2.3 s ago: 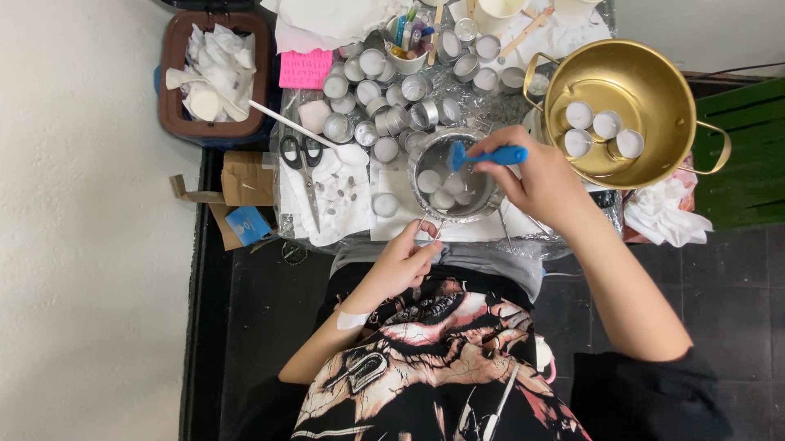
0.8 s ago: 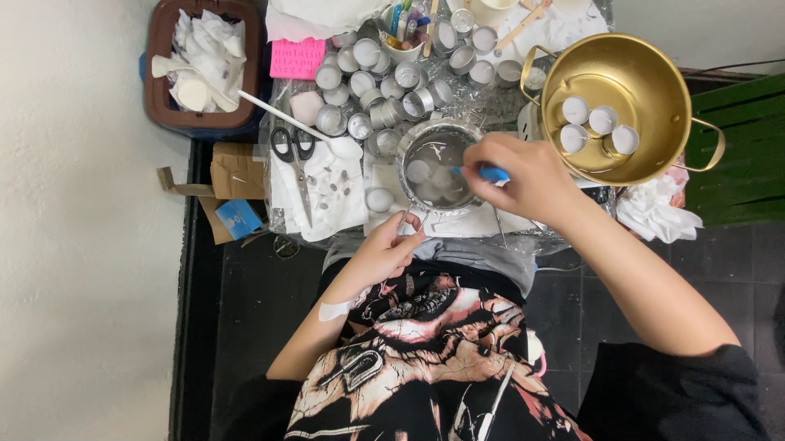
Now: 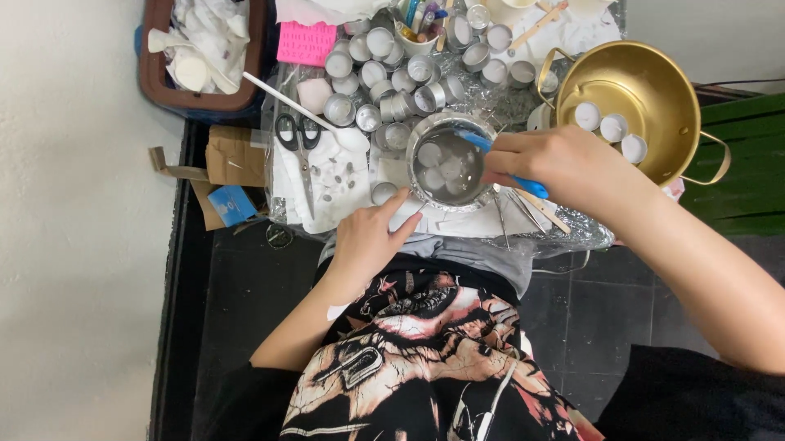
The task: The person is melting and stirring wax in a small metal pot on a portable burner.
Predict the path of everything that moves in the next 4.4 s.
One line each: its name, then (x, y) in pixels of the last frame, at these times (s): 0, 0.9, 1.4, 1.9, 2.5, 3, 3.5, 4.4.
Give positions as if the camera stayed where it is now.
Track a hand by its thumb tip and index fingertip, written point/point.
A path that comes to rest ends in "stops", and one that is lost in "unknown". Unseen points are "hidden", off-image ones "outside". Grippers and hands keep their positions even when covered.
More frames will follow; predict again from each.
blue silicone spatula: (500, 162) (504, 189) (512, 186) (509, 207) (491, 197) (516, 168) (532, 198) (518, 187)
small silver metal pot: (451, 162) (469, 165) (472, 165) (474, 167) (475, 166) (471, 164) (465, 166) (463, 168)
left hand: (416, 218)/(405, 190) (430, 213)/(417, 189) (436, 215)/(424, 190) (436, 217)/(423, 192) (435, 222)/(426, 196) (439, 223)/(429, 196) (434, 229)/(421, 196) (440, 239)/(430, 207)
right hand: (488, 189)/(502, 175) (486, 183)/(507, 183) (501, 174)/(519, 183) (506, 188)/(509, 210) (495, 172)/(478, 195) (538, 142)/(513, 162) (541, 205)/(552, 197) (542, 193)/(537, 191)

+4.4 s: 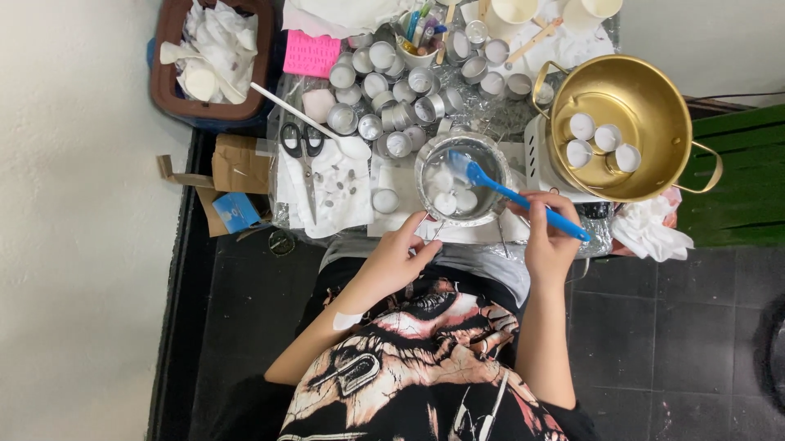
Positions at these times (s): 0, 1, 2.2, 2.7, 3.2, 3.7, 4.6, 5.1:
blue silicone spatula: (515, 196) (510, 206) (521, 192) (518, 185) (513, 204) (497, 201) (502, 203) (509, 189)
left hand: (439, 246)/(430, 215) (440, 246)/(431, 217) (440, 245)/(429, 217) (439, 244)/(428, 216) (438, 241)/(427, 216) (429, 240)/(417, 206) stops
right hand: (538, 202)/(533, 200) (513, 211)/(525, 204) (531, 188)/(546, 184) (527, 179)/(542, 176) (513, 204)/(527, 201) (495, 202)/(512, 196) (508, 203)/(517, 200) (508, 195)/(517, 191)

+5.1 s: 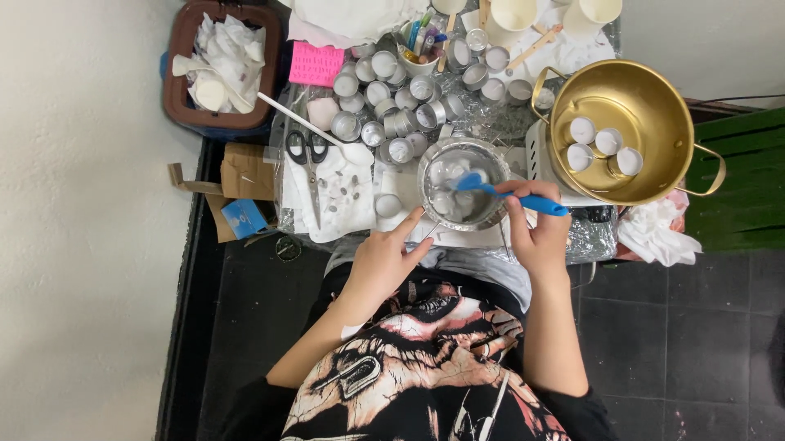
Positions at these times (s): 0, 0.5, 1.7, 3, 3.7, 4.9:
blue silicone spatula: (509, 194) (513, 204) (493, 191) (509, 200) (509, 197) (519, 189)
right hand: (508, 199)/(517, 195) (520, 197)/(527, 196) (498, 188)/(505, 183) (512, 193)/(519, 193) (513, 192)/(523, 193) (518, 185)/(528, 185)

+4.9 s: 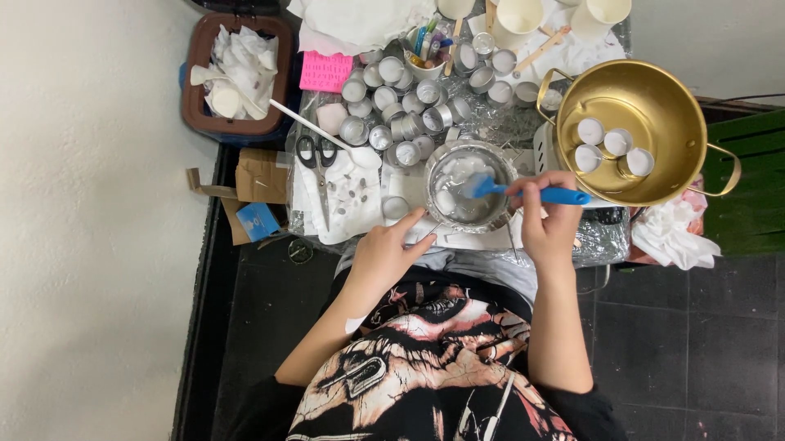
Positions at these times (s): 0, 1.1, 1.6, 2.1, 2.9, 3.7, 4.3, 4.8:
blue silicone spatula: (524, 191) (529, 198) (501, 184) (490, 183) (517, 190) (514, 191) (536, 207) (537, 196)
right hand: (523, 186)/(533, 186) (523, 197)/(533, 193) (498, 175)/(510, 174) (482, 174)/(496, 172) (518, 178)/(534, 178) (512, 182)/(528, 183) (533, 202)/(544, 194) (533, 188)/(542, 187)

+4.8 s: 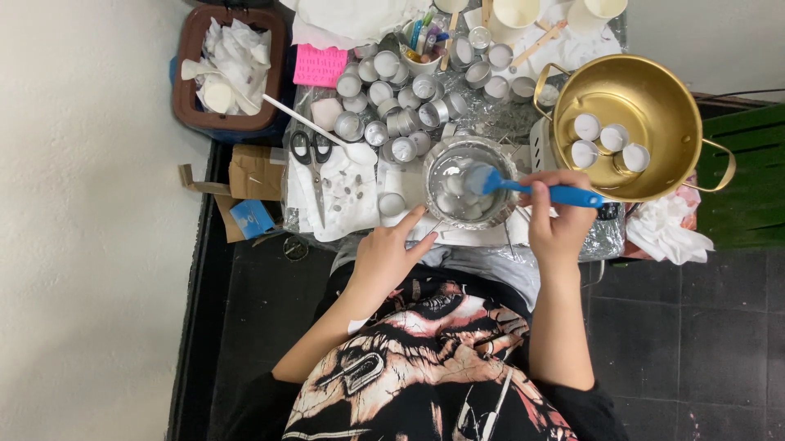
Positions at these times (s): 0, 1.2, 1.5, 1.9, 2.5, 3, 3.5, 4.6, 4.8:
blue silicone spatula: (535, 189) (518, 187) (529, 183) (511, 169) (496, 168) (488, 181) (544, 180) (559, 189) (515, 186)
right hand: (531, 182)/(540, 180) (528, 169)/(533, 173) (531, 168)/(535, 168) (508, 155)/(512, 157) (493, 156)/(499, 156) (478, 176)/(485, 177) (562, 170)/(570, 172) (584, 193)/(594, 184) (523, 194)/(524, 185)

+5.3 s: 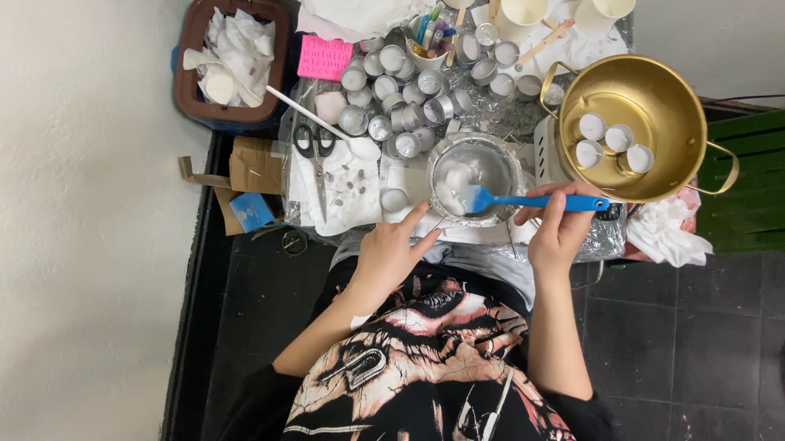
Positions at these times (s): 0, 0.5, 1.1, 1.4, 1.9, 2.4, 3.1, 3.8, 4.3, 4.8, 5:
blue silicone spatula: (534, 201) (524, 207) (537, 204) (528, 208) (530, 209) (533, 209) (497, 214) (509, 198) (520, 206) (475, 218) (499, 204)
right hand: (558, 193)/(561, 191) (570, 216)/(566, 211) (590, 220)/(584, 214) (558, 217)/(562, 215) (555, 220)/(563, 216) (580, 224)/(577, 219) (514, 238)/(519, 231) (531, 203)/(530, 201) (547, 215)/(545, 212) (463, 236)/(475, 230) (506, 213)/(509, 211)

